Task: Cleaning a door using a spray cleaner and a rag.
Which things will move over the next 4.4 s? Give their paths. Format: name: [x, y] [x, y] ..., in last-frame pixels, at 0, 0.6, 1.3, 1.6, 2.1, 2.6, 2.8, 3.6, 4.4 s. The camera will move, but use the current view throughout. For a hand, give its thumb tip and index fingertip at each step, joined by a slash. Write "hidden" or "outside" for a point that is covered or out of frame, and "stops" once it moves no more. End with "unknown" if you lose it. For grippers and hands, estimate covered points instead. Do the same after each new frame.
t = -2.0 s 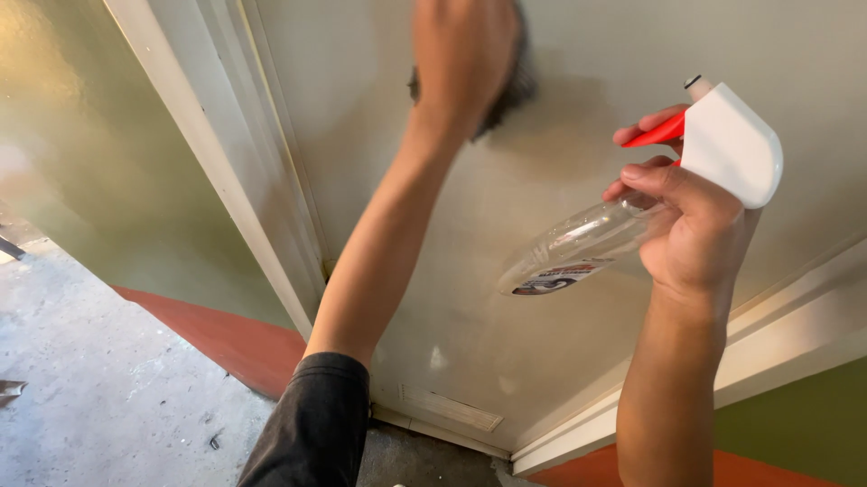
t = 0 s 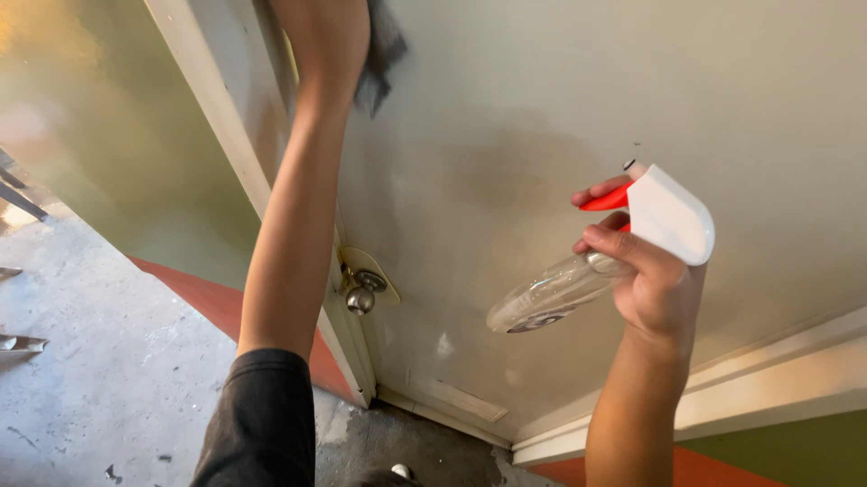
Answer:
clear spray bottle with white head and red trigger: [606, 261] [623, 373] [737, 427] [803, 448] outside outside outside outside [808, 472]
gray cleaning rag: hidden [488, 140] [676, 196] [754, 333] outside outside [853, 435] [775, 378] [692, 381]
right hand: [605, 233]/[617, 174] [627, 348]/[649, 304] [743, 407]/[759, 361] [805, 424]/[824, 386] outside outside outside outside [807, 448]/[826, 411]

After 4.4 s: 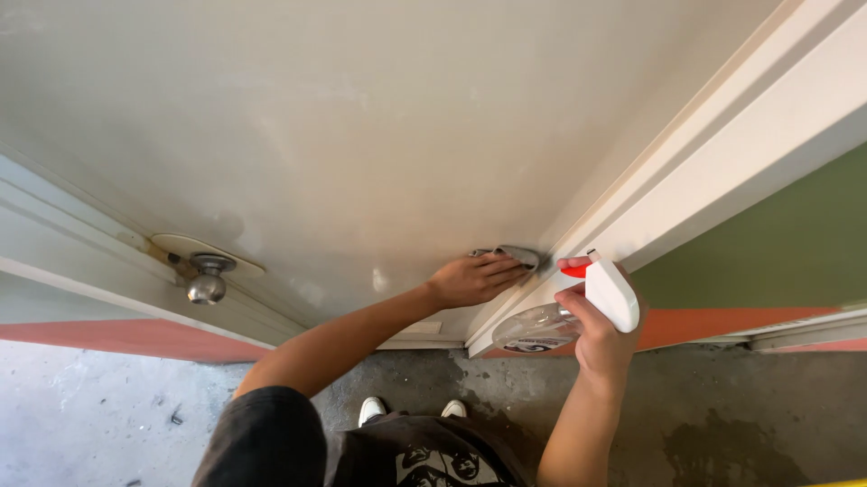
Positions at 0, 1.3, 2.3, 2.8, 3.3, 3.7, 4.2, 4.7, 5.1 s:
clear spray bottle with white head and red trigger: [569, 315] [437, 294] [420, 279] [392, 283] [345, 296] [322, 301] [342, 301] [394, 292] [432, 294]
gray cleaning rag: [512, 258] [268, 102] [340, 236] [183, 168] [216, 228] [240, 229] [240, 211] [237, 171] [361, 245]
left hand: [499, 278]/[527, 268] [259, 84]/[276, 63] [335, 242]/[341, 223] [188, 179]/[166, 151] [198, 218]/[169, 206] [239, 233]/[214, 215] [252, 223]/[234, 201] [253, 183]/[226, 161] [342, 237]/[341, 219]
right hand: [567, 294]/[579, 257] [438, 272]/[438, 232] [413, 261]/[413, 227] [382, 265]/[378, 229] [331, 279]/[323, 248] [311, 283]/[301, 253] [334, 284]/[330, 252] [384, 271]/[385, 238] [426, 269]/[429, 234]

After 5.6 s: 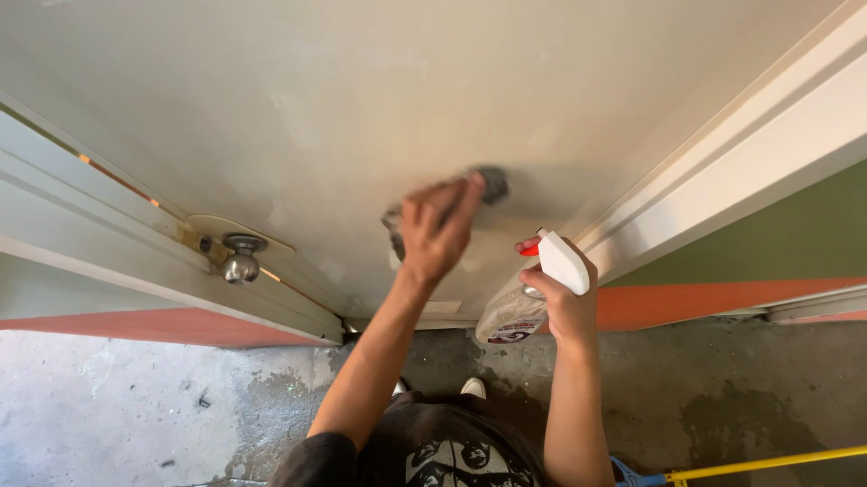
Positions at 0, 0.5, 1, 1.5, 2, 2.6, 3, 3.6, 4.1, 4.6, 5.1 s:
clear spray bottle with white head and red trigger: [531, 296] [524, 297] [486, 298] [476, 265] [486, 285] [543, 299] [593, 303] [604, 307] [571, 301] [539, 295] [489, 295]
gray cleaning rag: [458, 199] [265, 148] [360, 229] [362, 122] [393, 42] [487, 54] [551, 240] [570, 244] [554, 181] [461, 227] [407, 242]
left hand: [457, 199]/[470, 180] [276, 151]/[238, 128] [341, 214]/[330, 195] [376, 121]/[370, 86] [386, 57]/[372, 2] [470, 69]/[496, 24] [546, 253]/[579, 236] [553, 256]/[582, 241] [543, 184]/[566, 170] [444, 236]/[469, 224] [398, 253]/[410, 233]
right hand: [527, 272]/[532, 236] [518, 279]/[518, 245] [480, 276]/[481, 239] [472, 246]/[473, 208] [484, 263]/[484, 231] [544, 279]/[551, 249] [593, 282]/[604, 248] [604, 291]/[612, 266] [567, 284]/[568, 260] [533, 275]/[534, 244] [482, 276]/[479, 247]

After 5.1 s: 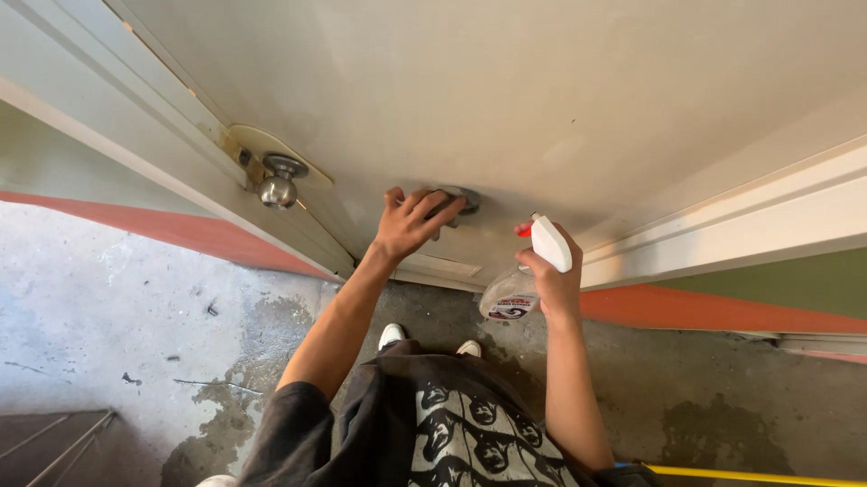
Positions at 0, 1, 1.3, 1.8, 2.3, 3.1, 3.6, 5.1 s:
clear spray bottle with white head and red trigger: [524, 275] [443, 255] [435, 258] [435, 265] [426, 266] [478, 267] [553, 274] [616, 309]
gray cleaning rag: [454, 203] [303, 133] [347, 205] [328, 207] [328, 206] [414, 181] [501, 192] [587, 235]
left hand: [441, 212]/[460, 194] [306, 133]/[276, 116] [334, 197]/[318, 191] [304, 196]/[293, 190] [304, 196]/[300, 186] [408, 194]/[394, 175] [494, 201]/[493, 180] [569, 248]/[604, 239]
right hand: [522, 254]/[526, 224] [437, 237]/[437, 209] [430, 238]/[430, 209] [430, 246]/[430, 216] [419, 251]/[416, 224] [477, 249]/[485, 214] [562, 257]/[573, 235] [623, 289]/[633, 267]

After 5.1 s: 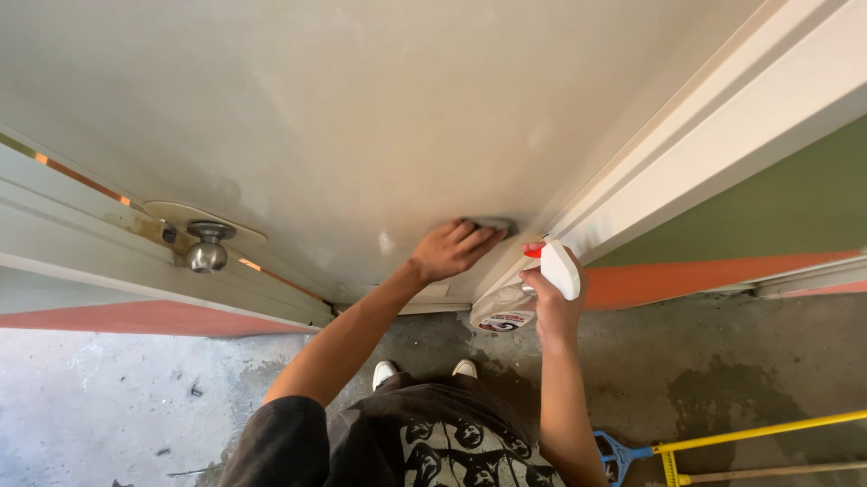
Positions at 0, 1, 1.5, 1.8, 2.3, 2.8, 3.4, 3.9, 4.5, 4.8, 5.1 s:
clear spray bottle with white head and red trigger: [524, 292] [577, 308] [616, 316] [593, 306] [492, 290] [310, 308] [149, 327] [125, 301] [134, 288] [104, 277] [103, 287]
gray cleaning rag: [488, 227] [578, 236] [610, 229] [626, 218] [469, 261] [40, 273] [111, 297] outside outside outside outside
left hand: [477, 243]/[502, 228] [554, 257]/[584, 234] [590, 237]/[640, 230] [598, 247]/[639, 228] [450, 279]/[463, 255] [67, 283]/[22, 284] [127, 312]/[116, 295] outside outside [11, 261]/outside outside
right hand: [526, 272]/[531, 248] [583, 291]/[598, 266] [619, 299]/[637, 271] [600, 291]/[617, 259] [491, 273]/[499, 237] [303, 292]/[291, 269] [131, 309]/[108, 284] [110, 291]/[81, 269] [112, 275]/[75, 253] [76, 260]/[30, 236] [71, 271]/[20, 247]

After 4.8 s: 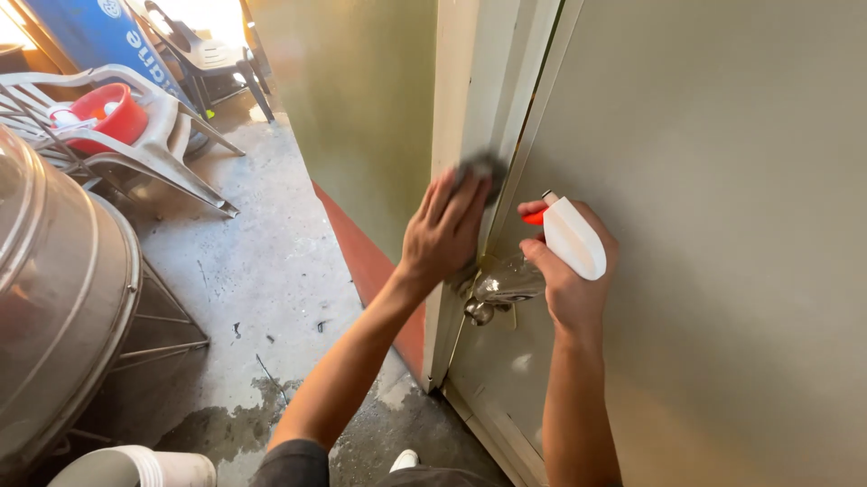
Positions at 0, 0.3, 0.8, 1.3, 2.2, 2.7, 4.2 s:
clear spray bottle with white head and red trigger: [531, 265] [538, 275] [558, 291] [550, 284] [506, 319] [506, 340] [497, 352]
gray cleaning rag: [478, 189] [489, 174] [502, 153] [518, 89] [457, 191] [428, 281] [463, 278]
left hand: [475, 204]/[486, 175] [486, 189]/[500, 156] [496, 182]/[514, 143] [514, 36]/outside [473, 205]/[444, 174] [435, 289]/[421, 266] [479, 275]/[468, 270]
right hand: [531, 245]/[533, 216] [537, 253]/[537, 222] [557, 265]/[561, 226] [552, 264]/[555, 225] [508, 306]/[508, 285] [507, 323]/[510, 301] [499, 332]/[500, 313]

